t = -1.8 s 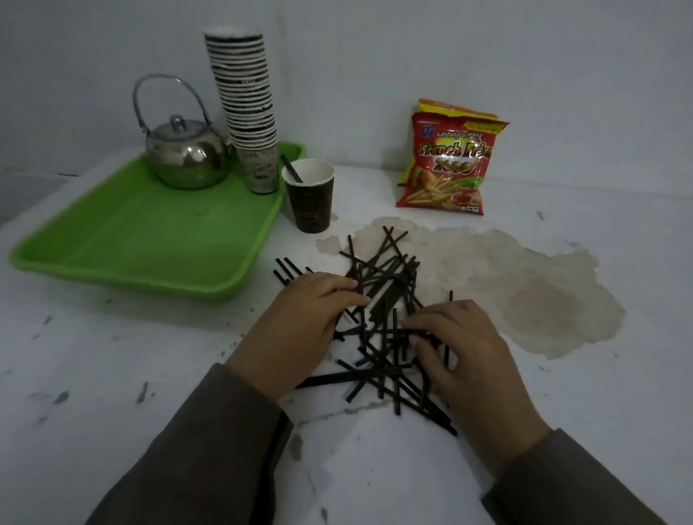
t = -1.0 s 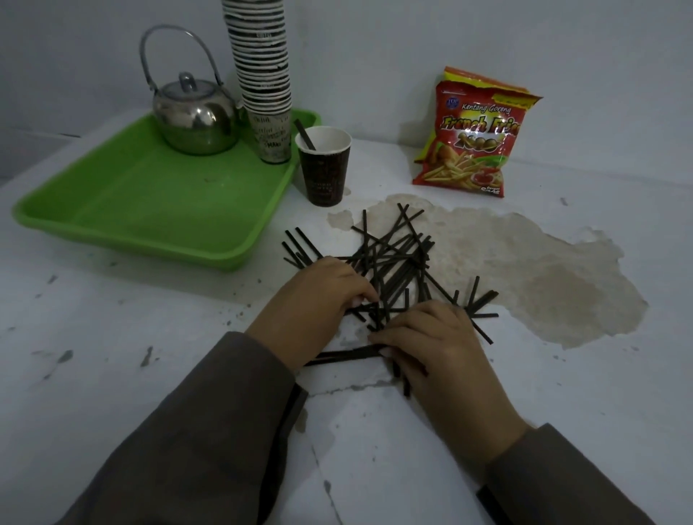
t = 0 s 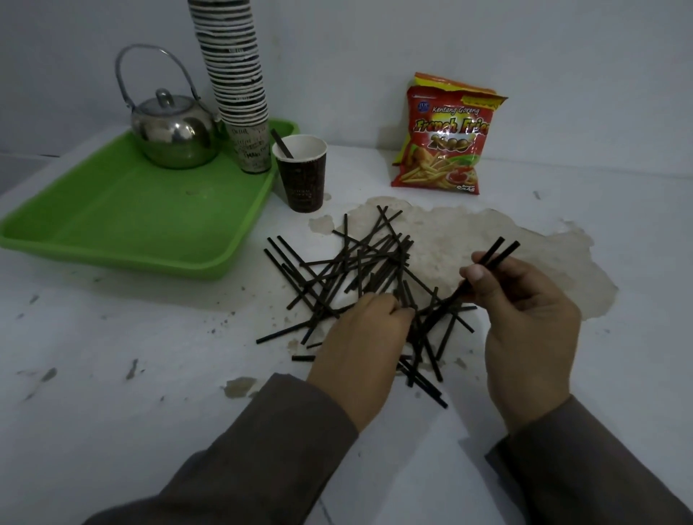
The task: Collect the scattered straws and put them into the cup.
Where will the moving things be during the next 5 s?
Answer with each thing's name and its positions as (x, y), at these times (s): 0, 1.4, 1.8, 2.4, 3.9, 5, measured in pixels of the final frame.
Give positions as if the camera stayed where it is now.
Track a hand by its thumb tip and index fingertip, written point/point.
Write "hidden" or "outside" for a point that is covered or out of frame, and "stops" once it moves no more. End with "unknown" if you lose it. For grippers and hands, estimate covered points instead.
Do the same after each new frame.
bunch of black straws: (403, 363) (262, 42) (275, 61) (294, 134) hidden hidden
bunch of black straws: (466, 286) (310, 69) (297, 60) (294, 135) hidden hidden
bunch of black straws: hidden hidden hidden hidden (360, 331) (359, 281)
bunch of black straws: hidden hidden hidden hidden (389, 311) (427, 267)
left hand: (387, 331)/(410, 316) (281, 50)/outside (290, 59)/outside (287, 129)/(282, 89) (383, 361)/(368, 336) (373, 257)/(371, 190)
right hand: (470, 263)/(477, 248) (322, 57)/outside (307, 59)/(306, 18) (303, 128)/(289, 93) (385, 301)/(380, 291) (425, 262)/(462, 196)

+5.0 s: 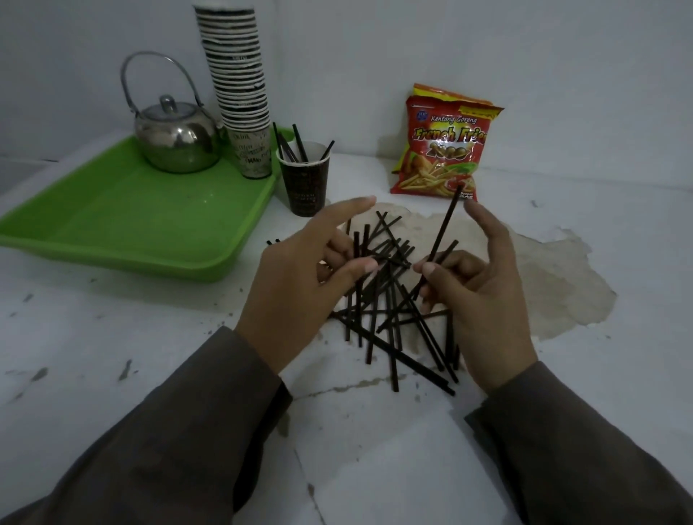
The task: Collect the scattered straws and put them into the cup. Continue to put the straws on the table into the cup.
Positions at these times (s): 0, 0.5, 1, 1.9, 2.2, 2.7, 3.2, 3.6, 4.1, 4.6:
bunch of black straws: (360, 279) (357, 275) (297, 166) (272, 149) (281, 150) hidden hidden hidden hidden hidden
bunch of black straws: (428, 268) (420, 263) (423, 191) (314, 131) (303, 139) hidden hidden hidden hidden hidden
bunch of black straws: hidden hidden hidden hidden hidden hidden hidden hidden (396, 270) (375, 285)
bunch of black straws: hidden hidden hidden hidden hidden hidden (462, 332) (462, 332) (469, 295) (467, 298)
left hand: (374, 256)/(373, 188) (369, 248)/(372, 205) (287, 159)/(275, 145) (271, 148)/(272, 140) (258, 154)/(265, 104) (285, 141)/(307, 117) (399, 302)/(410, 286) (420, 293)/(404, 271) (426, 302)/(413, 276) (390, 272)/(391, 232)
right hand: (425, 263)/(463, 197) (407, 268)/(484, 188) (408, 195)/(487, 125) (314, 143)/(316, 76) (318, 135)/(305, 97) (370, 149)/(351, 136) (429, 296)/(420, 286) (457, 289)/(480, 293) (448, 291)/(444, 294) (433, 282)/(434, 285)

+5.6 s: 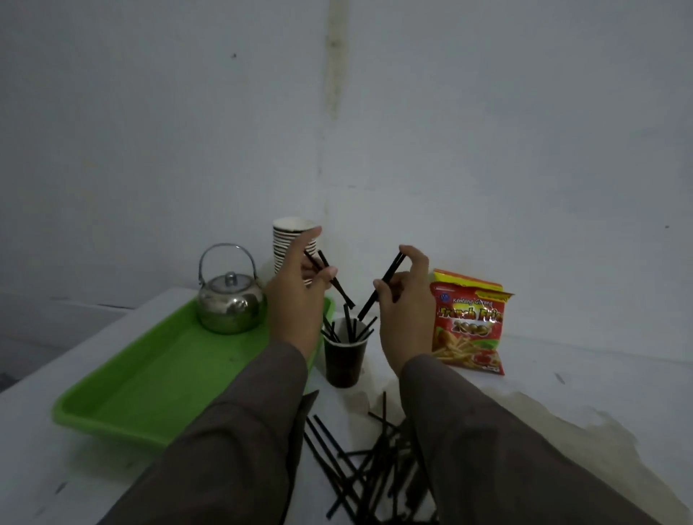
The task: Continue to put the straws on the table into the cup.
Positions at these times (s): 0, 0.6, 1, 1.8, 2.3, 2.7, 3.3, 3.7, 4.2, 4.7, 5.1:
bunch of black straws: (329, 277) (344, 325) hidden hidden hidden hidden hidden hidden hidden hidden hidden
bunch of black straws: (381, 286) (353, 332) hidden hidden hidden hidden hidden hidden hidden hidden hidden
bunch of black straws: hidden hidden outside (467, 523) outside outside (424, 453) (399, 440) (365, 401) (314, 289) (317, 309)
bunch of black straws: outside outside outside outside outside outside (524, 523) outside (448, 417) (392, 285) (363, 312)
left hand: (333, 267)/(324, 227) (342, 302)/(348, 284) (422, 454)/(439, 451) (486, 521)/(458, 495) outside/(465, 518) (485, 511)/(485, 509) (423, 431)/(417, 407) (398, 417)/(400, 400) (370, 384)/(366, 366) (320, 278)/(285, 245) (327, 299)/(283, 257)
right hand: (380, 279)/(398, 246) (366, 306)/(353, 290) (471, 457)/(462, 456) outside/(499, 503) (515, 513)/outside (532, 498)/(529, 511) (500, 508)/(489, 500) outside/(425, 517) (446, 389)/(445, 392) (405, 272)/(427, 244) (365, 304)/(373, 279)

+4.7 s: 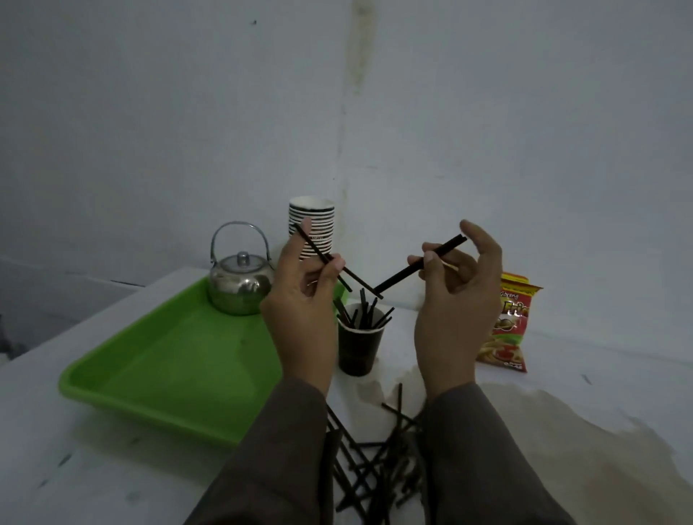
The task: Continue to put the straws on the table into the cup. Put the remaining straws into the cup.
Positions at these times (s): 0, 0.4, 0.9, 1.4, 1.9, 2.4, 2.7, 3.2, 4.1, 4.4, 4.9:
bunch of black straws: (336, 264) (336, 287) (353, 311) hidden hidden hidden hidden hidden hidden hidden hidden
bunch of black straws: (420, 265) (384, 295) (369, 313) hidden hidden hidden hidden hidden hidden hidden hidden
bunch of black straws: hidden hidden hidden hidden hidden outside outside (378, 502) (364, 508) (369, 510) (401, 483)
bunch of black straws: outside outside outside outside outside outside outside outside outside outside (558, 508)
left hand: (340, 256)/(305, 215) (346, 279)/(302, 230) (346, 300)/(349, 276) (341, 284)/(362, 250) (408, 515)/(430, 499) (375, 515)/outside outside (387, 491)/(395, 489) (364, 511)/(386, 496) (372, 506)/(392, 495) (412, 487)/(423, 478)
right hand: (434, 253)/(461, 222) (386, 287)/(396, 260) (380, 313)/(374, 297) (406, 304)/(398, 280) outside outside outside outside outside outside (539, 503)/(541, 493)

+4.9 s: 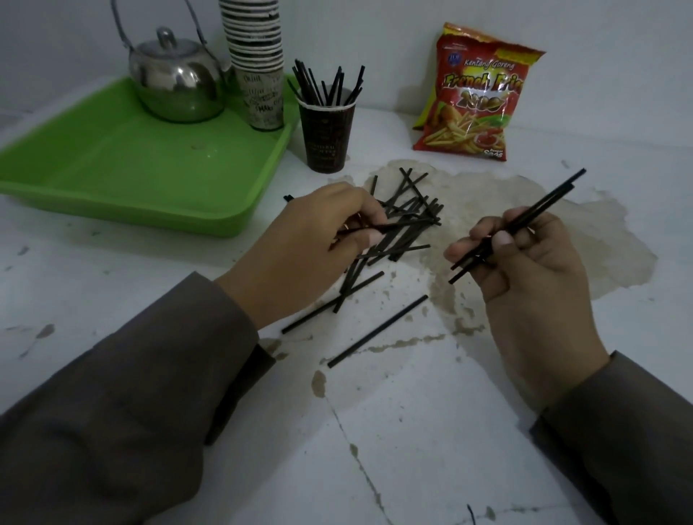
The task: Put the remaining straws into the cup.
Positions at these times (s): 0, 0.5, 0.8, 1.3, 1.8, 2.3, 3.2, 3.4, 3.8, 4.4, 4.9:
bunch of black straws: (366, 227) (327, 124) outside outside outside (322, 83) hidden hidden hidden hidden hidden
bunch of black straws: (516, 225) (429, 168) outside outside outside (331, 81) hidden hidden hidden hidden hidden
bunch of black straws: hidden hidden hidden hidden hidden hidden (352, 280) (352, 280) (358, 269) (374, 262) (389, 232)
bunch of black straws: (378, 330) (378, 330) (378, 330) (378, 330) (378, 330) (378, 330) (378, 330) (378, 330) (375, 328) (485, 221) (468, 230)
left hand: (377, 230)/(388, 222) (326, 128)/(347, 103) outside outside outside (314, 74)/(328, 55) (353, 236)/(369, 232) (364, 248)/(374, 242) (382, 277)/(386, 257) (384, 263)/(388, 240) (389, 257)/(377, 260)
right hand: (498, 235)/(502, 218) (435, 158)/(412, 151) (386, 8)/outside (369, 9)/outside (374, 8)/outside (341, 70)/(326, 65) (409, 266)/(392, 268) (394, 295)/(379, 286) (389, 320)/(380, 320) (483, 230)/(482, 206) (469, 235)/(460, 203)

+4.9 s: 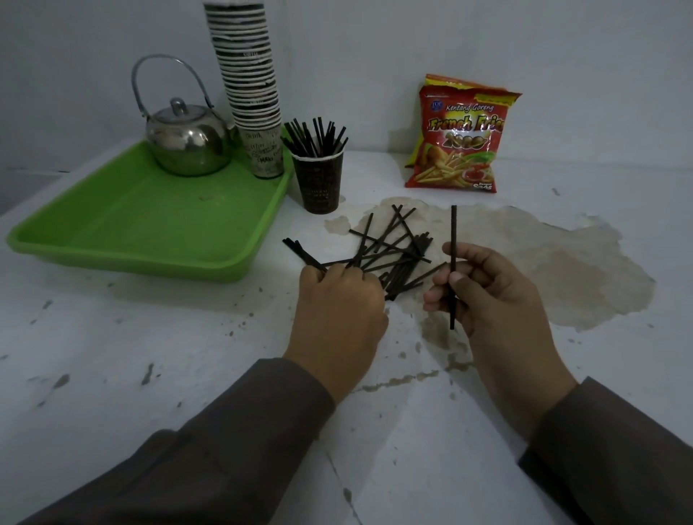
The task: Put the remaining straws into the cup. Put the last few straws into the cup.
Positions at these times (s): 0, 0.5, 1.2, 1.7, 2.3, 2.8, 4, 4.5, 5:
bunch of black straws: (375, 274) (388, 236) (367, 227) (276, 106) (235, 8) (286, 92) hidden hidden hidden
bunch of black straws: (453, 267) (459, 269) (414, 269) (444, 184) (345, 56) (328, 126) hidden hidden hidden
bunch of black straws: hidden hidden hidden (316, 262) (316, 262) (316, 262) hidden (326, 275) (328, 272)
bunch of black straws: hidden hidden hidden (357, 294) (357, 294) (357, 294) (357, 294) (360, 293) (376, 282)
left hand: (380, 294)/(370, 298) (387, 237)/(398, 232) (367, 234)/(381, 217) (283, 116)/(287, 99) (254, 17)/outside (300, 103)/(263, 18) (316, 270)/(360, 251) (320, 270)/(340, 264) (334, 267)/(337, 268)
right hand: (455, 271)/(443, 242) (439, 270)/(421, 257) (407, 290)/(392, 282) (459, 149)/(433, 153) (348, 42)/(342, 26) (322, 111)/(322, 118) (387, 265)/(368, 251) (391, 276)/(370, 259) (394, 278)/(375, 268)

